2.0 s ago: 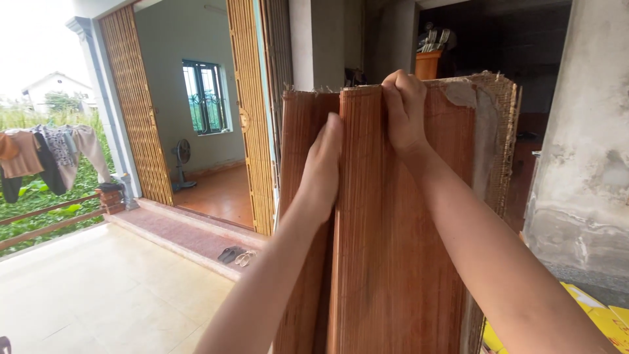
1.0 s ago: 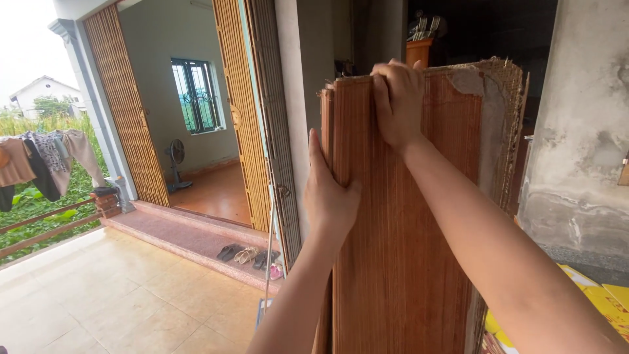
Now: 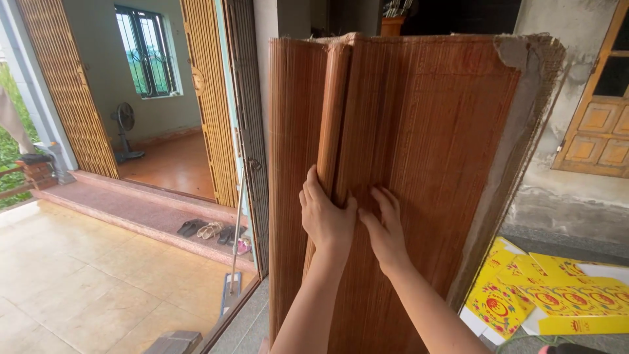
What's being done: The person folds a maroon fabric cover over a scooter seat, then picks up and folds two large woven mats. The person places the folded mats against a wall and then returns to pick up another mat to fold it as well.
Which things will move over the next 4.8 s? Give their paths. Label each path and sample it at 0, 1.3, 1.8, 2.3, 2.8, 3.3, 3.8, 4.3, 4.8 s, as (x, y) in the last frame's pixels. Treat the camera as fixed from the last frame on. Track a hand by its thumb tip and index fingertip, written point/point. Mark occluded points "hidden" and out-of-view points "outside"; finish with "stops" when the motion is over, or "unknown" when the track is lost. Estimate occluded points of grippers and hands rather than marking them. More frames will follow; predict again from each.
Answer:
reddish-brown bamboo mat: (398, 216) (360, 235) (314, 276) (323, 286) (313, 284) (305, 274) (298, 286) (282, 298) (240, 298)
left hand: (351, 201)/(313, 168) (312, 294)/(280, 254) (259, 325)/(210, 287) (261, 301)/(210, 271) (261, 297)/(216, 268) (251, 319)/(208, 286) (252, 320)/(205, 296) (259, 324)/(208, 297) (220, 332)/(159, 306)
right hand: (359, 203)/(373, 187) (300, 137)/(304, 119) (218, 224)/(225, 206) (241, 261)/(265, 187) (386, 229)/(412, 219) (387, 214)/(390, 216) (363, 307)/(360, 288) outside/(332, 291) (274, 311)/(280, 308)

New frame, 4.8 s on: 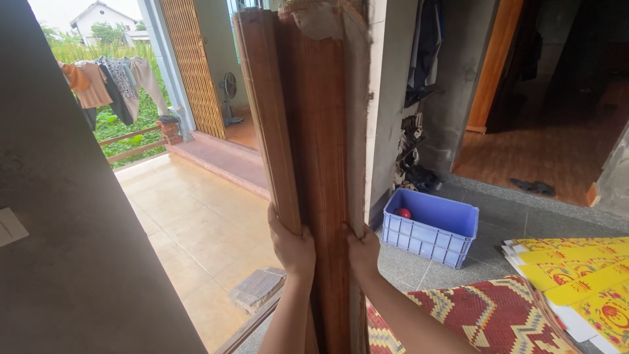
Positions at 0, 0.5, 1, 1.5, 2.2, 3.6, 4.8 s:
reddish-brown bamboo mat: (319, 211) (297, 207) (305, 205) (307, 190) (345, 200) (326, 209) (234, 248)
left hand: (306, 229)/(272, 203) (293, 229)/(261, 205) (309, 229)/(272, 202) (343, 232)/(293, 200) (299, 223)/(300, 206) (296, 257)/(270, 238) (272, 314)/(222, 301)
right hand: (342, 226)/(346, 227) (311, 236)/(310, 231) (312, 231)/(332, 214) (320, 234)/(332, 209) (352, 272)/(347, 255) (362, 261)/(354, 249) (273, 279)/(252, 269)

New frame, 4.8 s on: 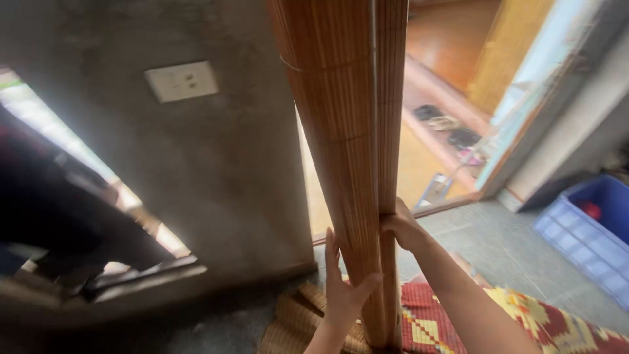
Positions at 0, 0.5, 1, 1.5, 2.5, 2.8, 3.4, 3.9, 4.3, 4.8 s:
reddish-brown bamboo mat: (359, 182) (240, 265) outside outside hidden hidden hidden hidden hidden hidden
left hand: (376, 276)/(330, 230) (319, 311)/(293, 306) outside outside outside unknown
right hand: (386, 232)/(366, 210) (328, 319)/(300, 237) outside/(276, 338) outside unknown

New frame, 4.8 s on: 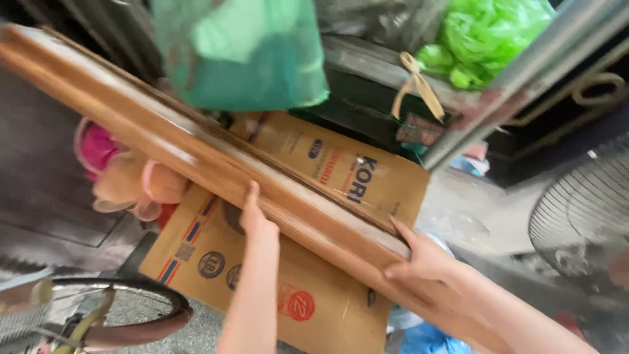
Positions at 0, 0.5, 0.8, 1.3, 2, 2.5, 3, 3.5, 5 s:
reddish-brown bamboo mat: (285, 211) (332, 205) (331, 198) (296, 186) (249, 158) (247, 159) (243, 142) (245, 137) (237, 147)
left hand: (257, 171)/(253, 196) (261, 154)/(252, 177) (265, 149)/(251, 176) (292, 187)/(258, 206) (267, 168)/(255, 176) (247, 170)/(250, 172) (230, 147)/(234, 150) (235, 141)/(239, 146) (257, 166)/(218, 160)
right hand: (386, 280)/(387, 218) (379, 244)/(386, 209) (378, 231)/(383, 201) (386, 239)/(394, 189) (384, 217)/(394, 182) (371, 200)/(389, 177) (366, 167)/(379, 152) (373, 162)/(386, 151) (349, 170)/(354, 154)

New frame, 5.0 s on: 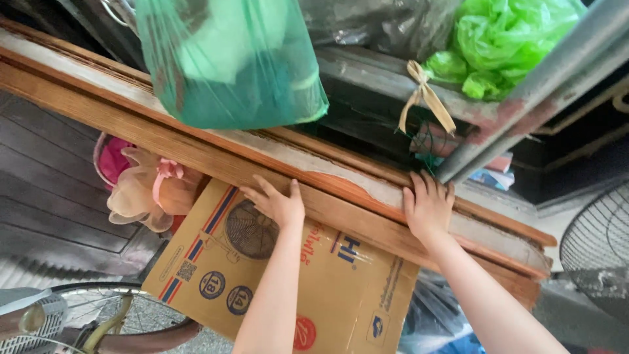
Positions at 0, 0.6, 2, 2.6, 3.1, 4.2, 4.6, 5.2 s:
reddish-brown bamboo mat: (280, 172) (333, 96) (300, 251) (300, 251) hidden hidden hidden hidden
left hand: (295, 184)/(254, 177) (371, 138)/(339, 118) outside outside outside unknown
right hand: (405, 194)/(411, 175) (416, 128)/(429, 106) outside outside outside unknown

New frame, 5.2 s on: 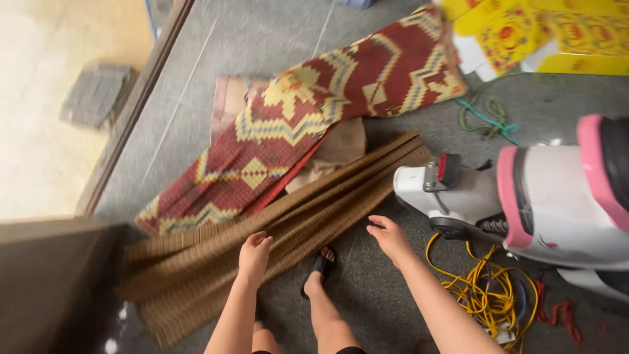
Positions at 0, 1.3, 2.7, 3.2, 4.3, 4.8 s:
brown woven straw mat: (285, 231) (289, 213) (298, 239) (232, 226) outside (92, 26)
left hand: (274, 241)/(266, 236) (275, 229)/(268, 243) (278, 262)/(274, 264) (121, 304)/(128, 294) unknown
right hand: (368, 229)/(371, 219) (310, 216)/(298, 213) (282, 225)/(280, 216) (259, 209)/(245, 185) (206, 143)/(191, 59) (147, 240)/(132, 198)

